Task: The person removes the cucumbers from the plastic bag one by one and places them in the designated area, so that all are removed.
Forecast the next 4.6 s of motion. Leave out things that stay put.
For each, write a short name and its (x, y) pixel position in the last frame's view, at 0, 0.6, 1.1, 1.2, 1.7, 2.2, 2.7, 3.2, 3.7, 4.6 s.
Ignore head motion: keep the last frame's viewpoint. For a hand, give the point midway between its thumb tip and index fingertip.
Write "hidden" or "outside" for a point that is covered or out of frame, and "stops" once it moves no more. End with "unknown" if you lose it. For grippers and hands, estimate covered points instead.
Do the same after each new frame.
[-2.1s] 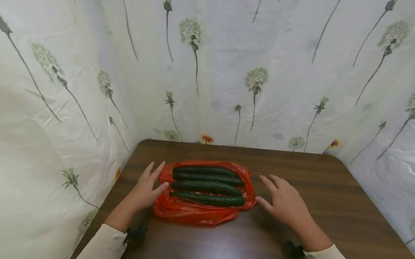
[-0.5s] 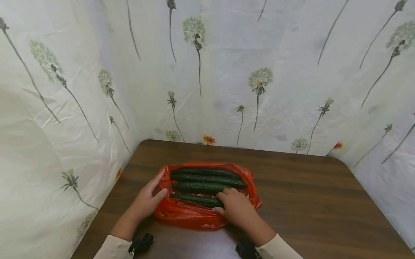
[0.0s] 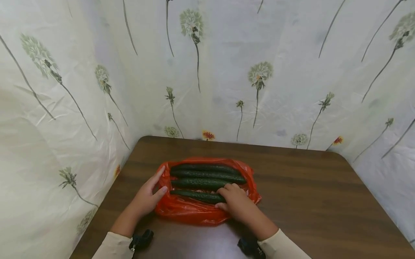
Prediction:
long green cucumber: (208, 197) (214, 190) (229, 183) (232, 181) (249, 181) (265, 184) (288, 181) (295, 185) (295, 190) (296, 190)
right hand: (223, 197) (233, 191) (247, 186) (250, 186) (267, 185) (282, 188) (303, 184) (308, 188) (307, 191) (293, 181)

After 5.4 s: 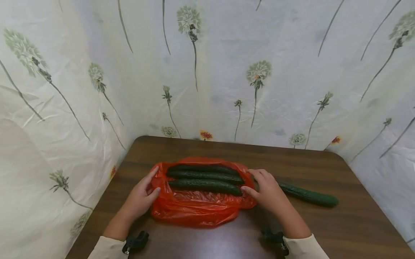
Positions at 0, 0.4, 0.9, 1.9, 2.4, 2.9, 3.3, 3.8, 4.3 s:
long green cucumber: (205, 186) (205, 186) (205, 186) (204, 185) (204, 185) (205, 185) (206, 183) (217, 179) (237, 179)
right hand: (251, 178) (236, 178) (223, 180) (219, 183) (219, 184) (222, 183) (226, 182) (242, 181) (261, 181)

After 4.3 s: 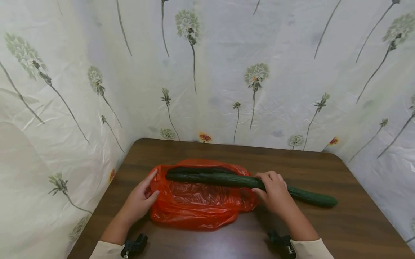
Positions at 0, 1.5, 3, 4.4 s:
long green cucumber: (237, 181) (291, 195) (296, 201) (298, 201)
right hand: (260, 182) (306, 196) (308, 200) (232, 177)

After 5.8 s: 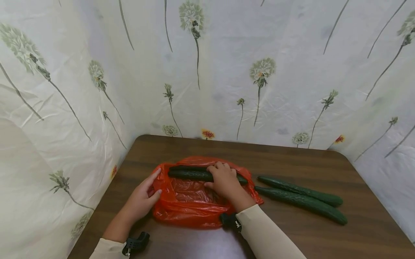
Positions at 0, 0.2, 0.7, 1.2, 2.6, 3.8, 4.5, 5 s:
long green cucumber: (207, 176) (207, 176) (207, 177) (207, 178) (232, 183) (281, 203) (303, 212) (316, 218)
right hand: (213, 175) (213, 176) (213, 177) (213, 177) (242, 184) (282, 201) (300, 208) (312, 213)

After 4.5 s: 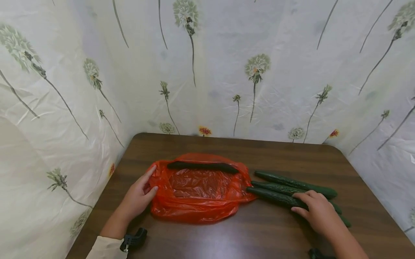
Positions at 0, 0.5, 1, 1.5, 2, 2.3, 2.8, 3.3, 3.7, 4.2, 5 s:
long green cucumber: (296, 203) (307, 209) (307, 210) (307, 210) (307, 210) (304, 212) stops
right hand: (296, 201) (307, 206) (306, 207) (307, 207) (307, 208) (303, 204) (273, 189) (235, 183) (220, 178) (211, 169) (207, 165)

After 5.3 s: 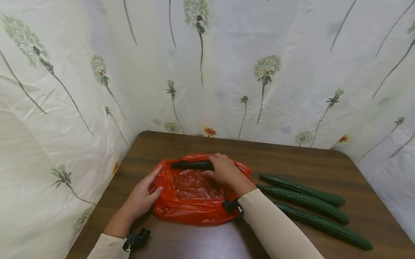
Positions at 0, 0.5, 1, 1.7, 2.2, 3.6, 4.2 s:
long green cucumber: (207, 165) (207, 165) (207, 165) (207, 165) (207, 165) (211, 173) (233, 179)
right hand: (213, 164) (214, 163) (216, 164) (216, 164) (215, 165) (223, 173) (244, 180)

